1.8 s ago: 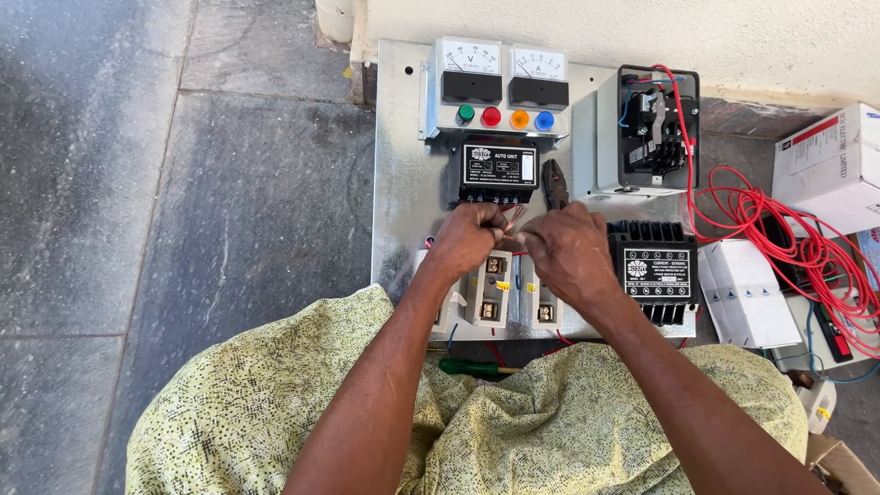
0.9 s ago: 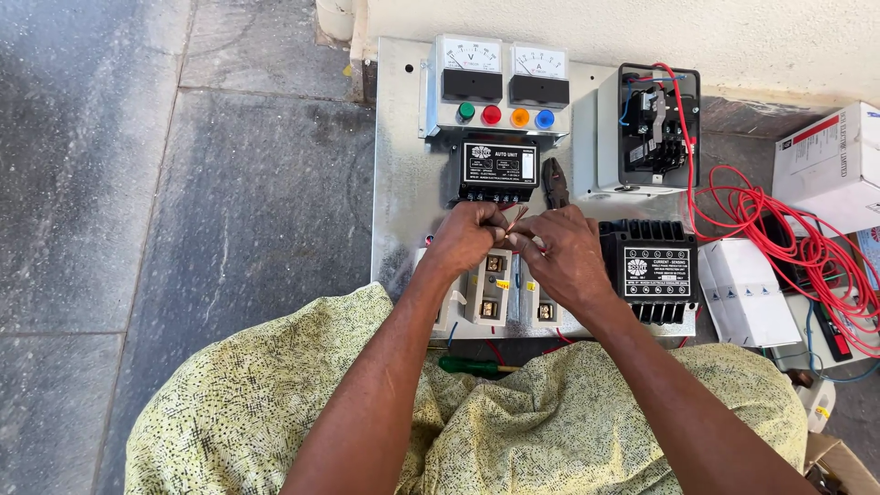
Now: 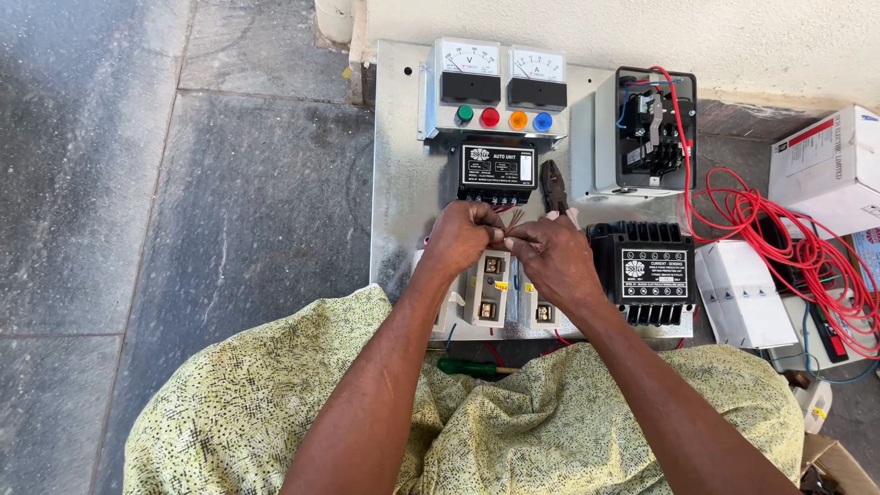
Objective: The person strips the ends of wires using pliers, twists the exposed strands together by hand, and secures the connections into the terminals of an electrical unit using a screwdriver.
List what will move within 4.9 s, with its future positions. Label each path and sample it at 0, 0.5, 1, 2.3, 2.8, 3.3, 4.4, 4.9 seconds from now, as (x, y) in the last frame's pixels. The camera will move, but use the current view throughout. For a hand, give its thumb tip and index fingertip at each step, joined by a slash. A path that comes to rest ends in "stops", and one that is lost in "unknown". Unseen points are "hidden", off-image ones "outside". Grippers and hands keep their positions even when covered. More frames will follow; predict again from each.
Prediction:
right hand: (508, 244)/(510, 238) (511, 240)/(516, 231) (509, 234)/(510, 231) (506, 232)/(508, 228) (509, 233)/(512, 233) (508, 234)/(511, 224) (521, 226)/(515, 219) (508, 227)/(505, 217)

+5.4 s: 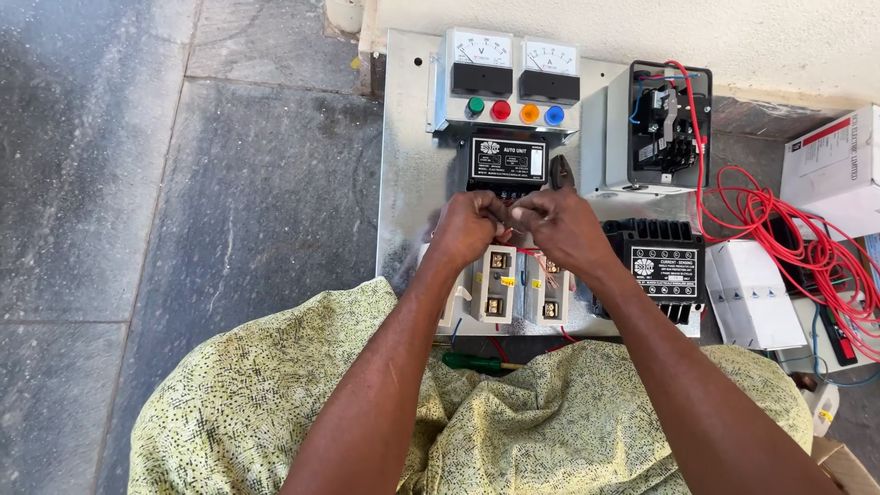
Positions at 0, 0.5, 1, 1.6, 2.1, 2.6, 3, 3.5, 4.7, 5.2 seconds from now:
left hand: (499, 226)/(508, 222) (500, 223)/(507, 220) (502, 222)/(506, 218) (500, 221)/(506, 215) (503, 218)/(508, 215) (507, 217)/(511, 213) (507, 214)/(512, 213) (516, 210)/(517, 210) (506, 211)/(509, 213) (505, 212)/(510, 214)
right hand: (518, 217)/(516, 216) (517, 217)/(515, 210) (521, 223)/(519, 220) (520, 235)/(526, 228) (516, 232)/(523, 219) (518, 224)/(519, 213) (515, 225)/(512, 213) (513, 224)/(508, 212) (533, 201)/(520, 217) (515, 218)/(509, 232)

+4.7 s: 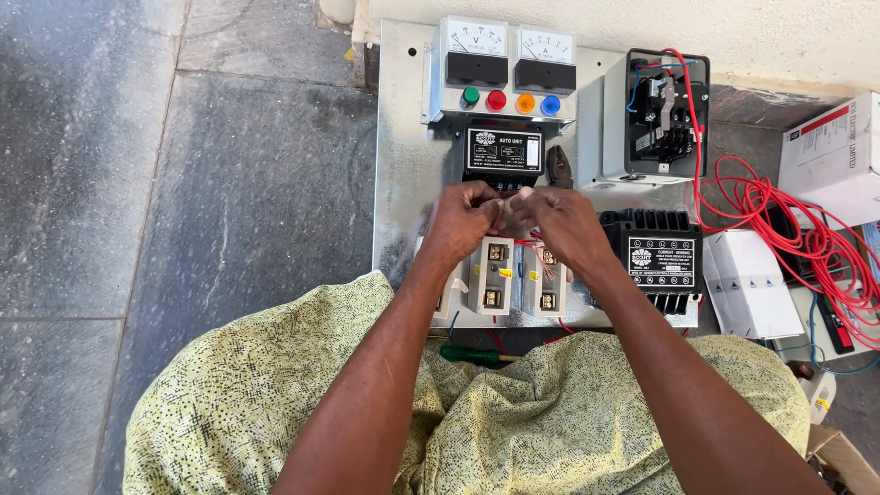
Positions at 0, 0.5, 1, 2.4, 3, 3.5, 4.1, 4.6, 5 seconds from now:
left hand: (500, 205)/(504, 208) (499, 206)/(504, 208) (496, 218)/(499, 213) stops
right hand: (527, 195)/(514, 212) (509, 213)/(504, 226) (515, 213)/(510, 221) (536, 250)/(527, 237) (533, 212)/(527, 220) (515, 211)/(511, 204) (524, 208)/(524, 210) (512, 207)/(510, 204) (526, 213)/(524, 212)

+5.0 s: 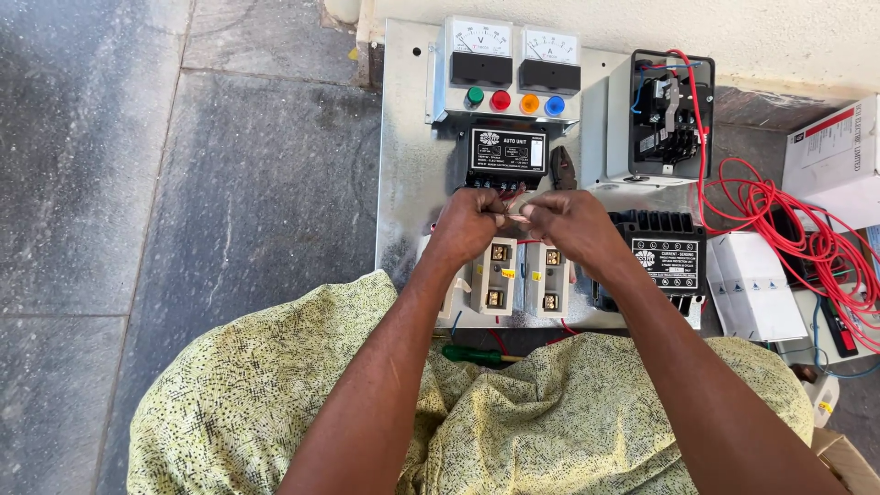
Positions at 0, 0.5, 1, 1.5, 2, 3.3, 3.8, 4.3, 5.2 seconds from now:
right hand: (529, 214)/(527, 213) (526, 223)/(529, 220) (528, 225)/(533, 222) (519, 239)/(520, 234) (524, 199)/(526, 195) (524, 205)/(524, 205) (531, 213)/(527, 216) (520, 223)/(522, 206) (517, 218)/(518, 208)

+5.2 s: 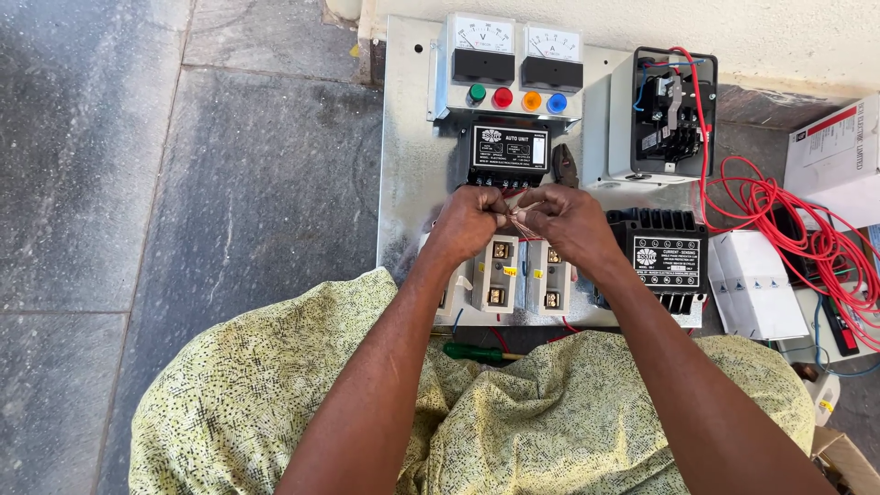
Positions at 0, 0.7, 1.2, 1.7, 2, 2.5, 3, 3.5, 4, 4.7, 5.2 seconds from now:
left hand: (503, 219)/(507, 219) (503, 217)/(512, 209) (506, 223)/(499, 200) (508, 227)/(508, 197) (505, 224)/(511, 201) (508, 226)/(509, 214) stops

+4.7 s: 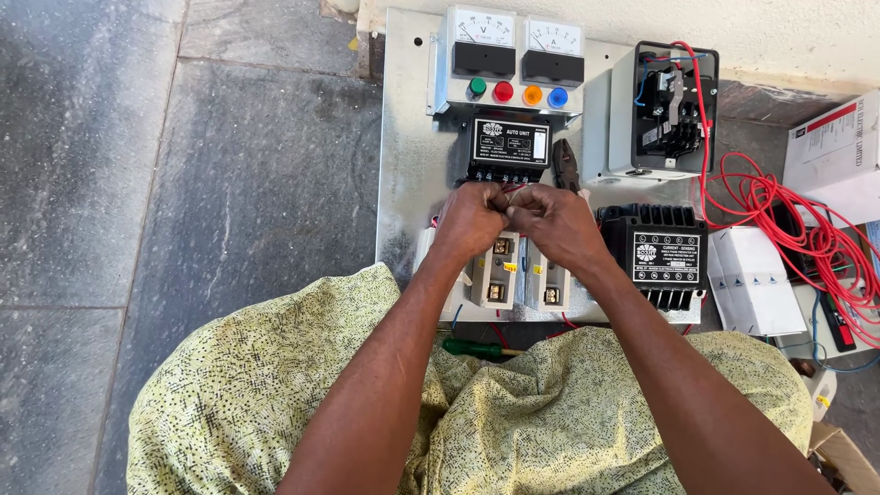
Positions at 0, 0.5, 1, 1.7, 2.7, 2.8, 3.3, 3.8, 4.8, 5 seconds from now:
right hand: (512, 215)/(508, 207) (512, 211)/(508, 206) (522, 206)/(520, 213) (520, 206)/(518, 214) (529, 235)/(506, 207) (532, 232)/(508, 207) (531, 225)/(525, 217) (525, 220)/(515, 204) (528, 228)/(521, 208) (522, 228)/(517, 210)

